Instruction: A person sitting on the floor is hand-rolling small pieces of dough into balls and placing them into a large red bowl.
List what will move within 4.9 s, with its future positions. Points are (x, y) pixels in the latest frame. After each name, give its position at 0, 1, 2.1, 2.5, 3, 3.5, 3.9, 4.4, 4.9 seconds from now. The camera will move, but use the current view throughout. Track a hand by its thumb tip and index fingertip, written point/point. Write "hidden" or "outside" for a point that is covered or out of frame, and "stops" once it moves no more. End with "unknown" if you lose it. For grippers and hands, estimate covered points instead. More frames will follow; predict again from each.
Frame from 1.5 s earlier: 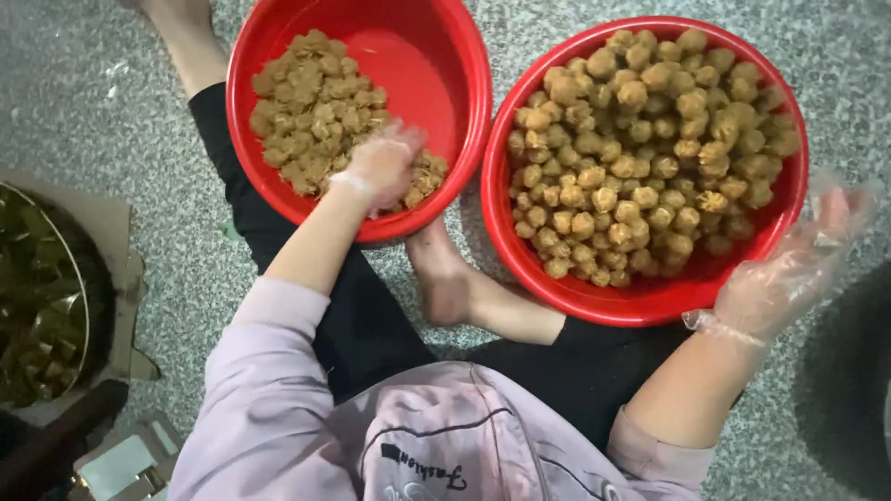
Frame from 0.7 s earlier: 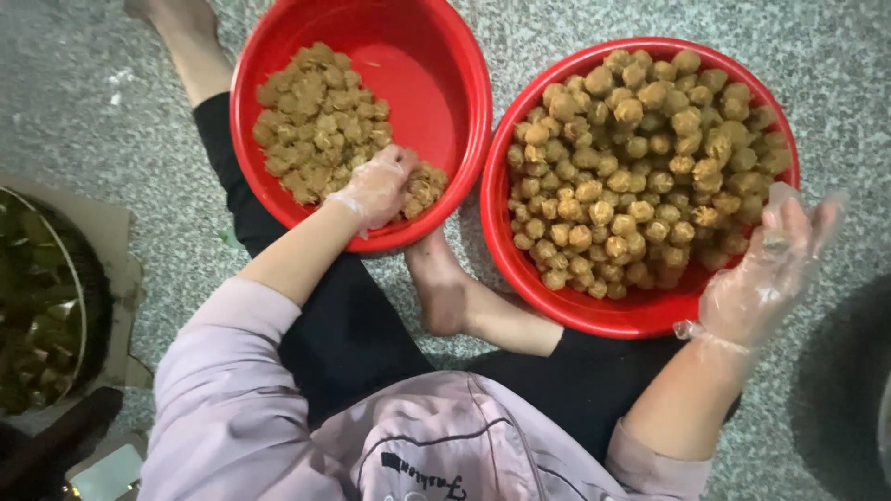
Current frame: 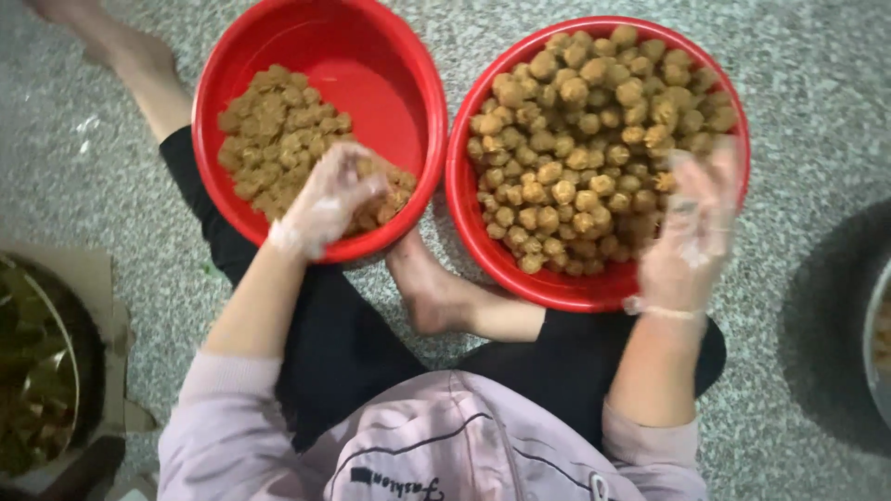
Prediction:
small brown dough ball: (368, 170) hidden (585, 238) hidden hidden hidden hidden hidden hidden
left hand: (380, 182)/(372, 158) (501, 223)/(448, 206) (493, 226)/(530, 207) (320, 132)/(321, 96) (370, 155)/(365, 164) (387, 161)/(369, 158) (378, 175)/(407, 179) (511, 207)/(563, 187) (547, 219)/(595, 211)
right hand: (683, 194)/(670, 160) (475, 247)/(540, 204) (681, 220)/(746, 162) (817, 236)/(862, 192) (756, 193)/(745, 187) (741, 206)/(744, 178) (683, 188)/(666, 160) (514, 195)/(583, 152) (513, 256)/(550, 187)

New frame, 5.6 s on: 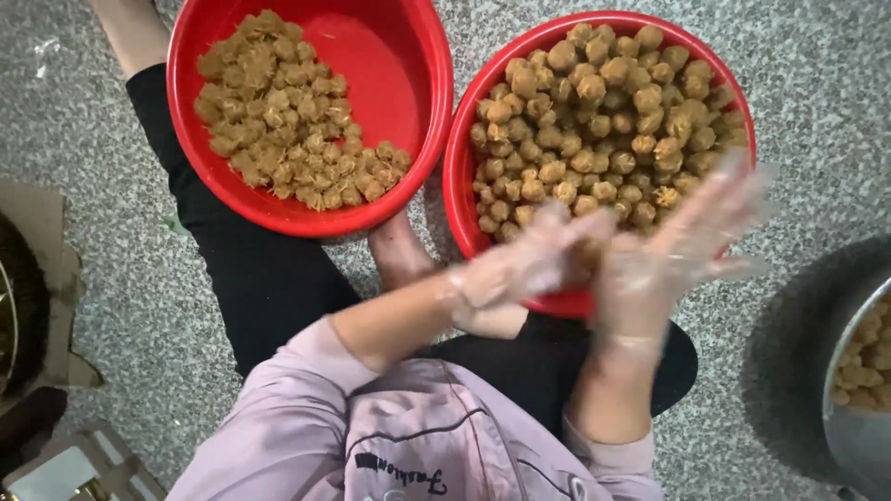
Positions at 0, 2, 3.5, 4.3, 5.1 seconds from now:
small brown dough ball: hidden hidden (415, 157) (411, 116) hidden
left hand: (564, 218)/(607, 199) (502, 229)/(506, 220) (408, 176)/(417, 157) (417, 126)/(421, 98) (532, 260)/(552, 244)
right hand: (609, 229)/(715, 171) (457, 246)/(529, 160) (757, 212)/(752, 185) (695, 213)/(661, 186) (494, 253)/(553, 152)

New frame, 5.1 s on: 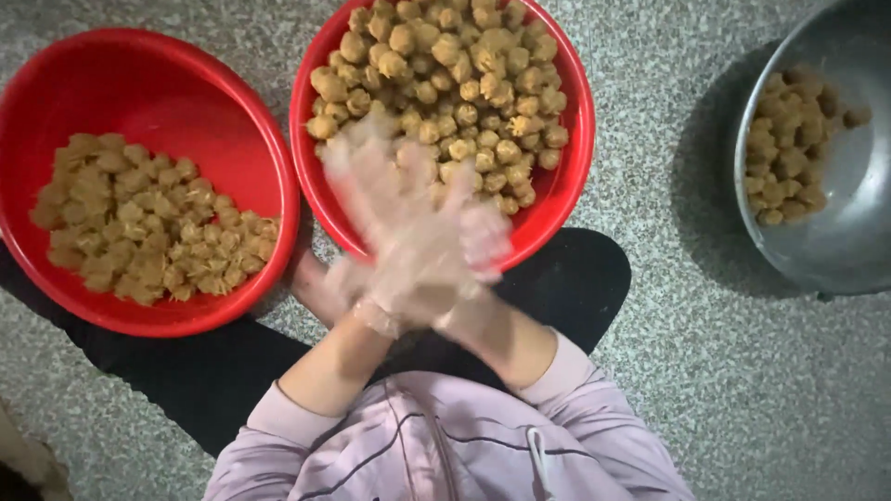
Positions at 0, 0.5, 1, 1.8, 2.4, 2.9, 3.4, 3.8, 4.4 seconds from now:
left hand: (419, 250)/(434, 225) (345, 215)/(389, 202) (323, 182)/(370, 142) (288, 282)/(287, 299) (274, 250)/(276, 231) (388, 246)/(402, 213) (345, 201)/(344, 171) (339, 304)/(314, 225) (389, 280)/(386, 214)
right hand: (331, 277)/(347, 157) (338, 319)/(338, 211) (545, 132)/(550, 68) (491, 148)/(482, 175) (486, 157)/(477, 176) (419, 230)/(408, 150) (366, 252)/(367, 151) (386, 235)/(403, 143) (405, 236)/(426, 164)

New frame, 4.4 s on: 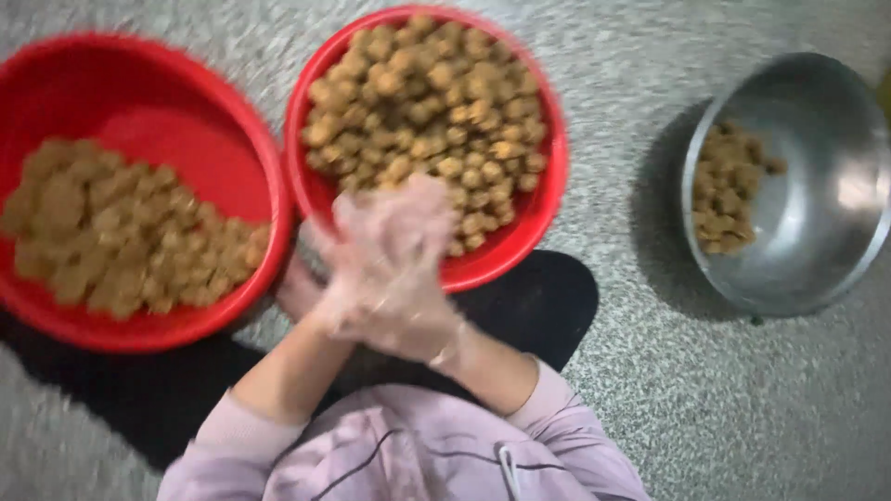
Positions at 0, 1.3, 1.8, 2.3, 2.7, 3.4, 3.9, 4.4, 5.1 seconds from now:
small brown dough ball: hidden (233, 212) (369, 244) hidden hidden hidden hidden hidden hidden
small brown dough ball: hidden hidden hidden hidden hidden hidden hidden (215, 166) (247, 221)
left hand: (370, 286)/(374, 217) (251, 207)/(222, 216) (358, 247)/(366, 219) (301, 196)/(359, 190) (349, 235)/(406, 190) (211, 160)/(204, 143) (234, 186)/(230, 186) (225, 174)/(204, 155) (234, 180)/(255, 177)
right hand: (390, 241)/(420, 170) (475, 182)/(477, 157) (403, 236)/(415, 156) (323, 310)/(352, 205) (312, 314)/(323, 206) (560, 165)/(602, 122) (515, 173)/(534, 119) (526, 166)/(526, 125) (533, 172)/(527, 131)

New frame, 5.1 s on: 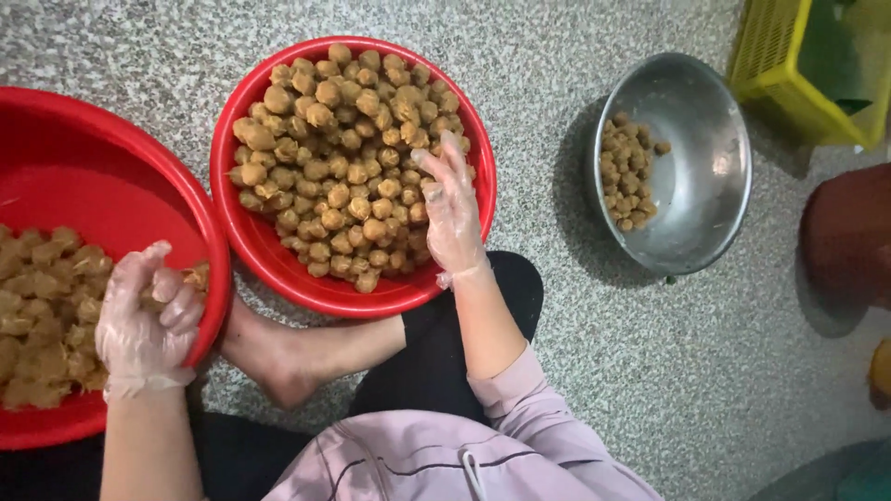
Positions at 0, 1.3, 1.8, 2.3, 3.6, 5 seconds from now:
small brown dough ball: (150, 298) (178, 296) hidden hidden hidden hidden
left hand: (128, 258)/(153, 250) (165, 257)/(136, 223) (291, 271)/(311, 239) (287, 231)/(333, 199) outside/(47, 270) (172, 312)/(186, 282)
right hand: (431, 195)/(419, 161) (402, 206)/(391, 160) (272, 350)/(255, 233) (260, 395)/(254, 271) (296, 273)/(269, 243) (302, 289)/(270, 262)

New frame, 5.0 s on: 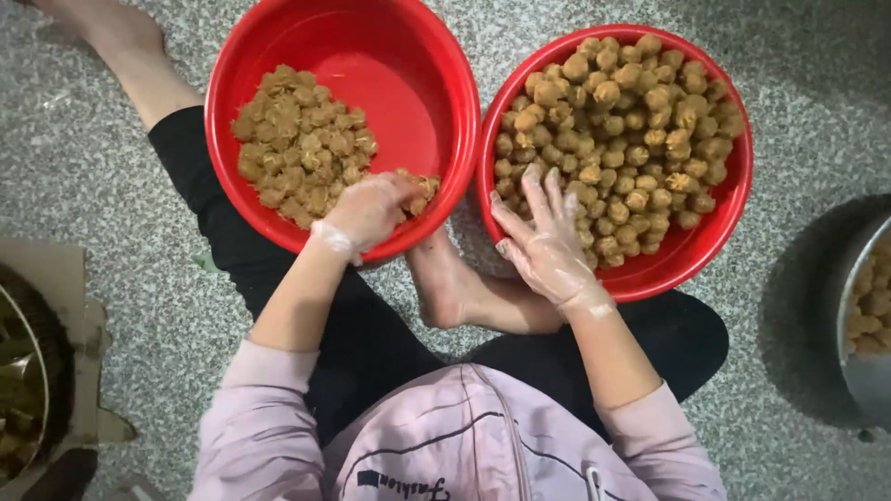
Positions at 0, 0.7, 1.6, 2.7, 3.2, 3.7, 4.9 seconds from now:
left hand: (397, 210)/(416, 192) (412, 209)/(412, 197) (467, 228)/(531, 203) (396, 139)/(404, 122) (419, 191)/(420, 179) (418, 182)/(419, 168) (564, 204)/(606, 194)
right hand: (502, 242)/(492, 207) (564, 206)/(578, 174) (477, 262)/(518, 173) (779, 242)/(781, 210) (778, 228)/(742, 200) (764, 223)/(721, 197) (515, 248)/(567, 168)

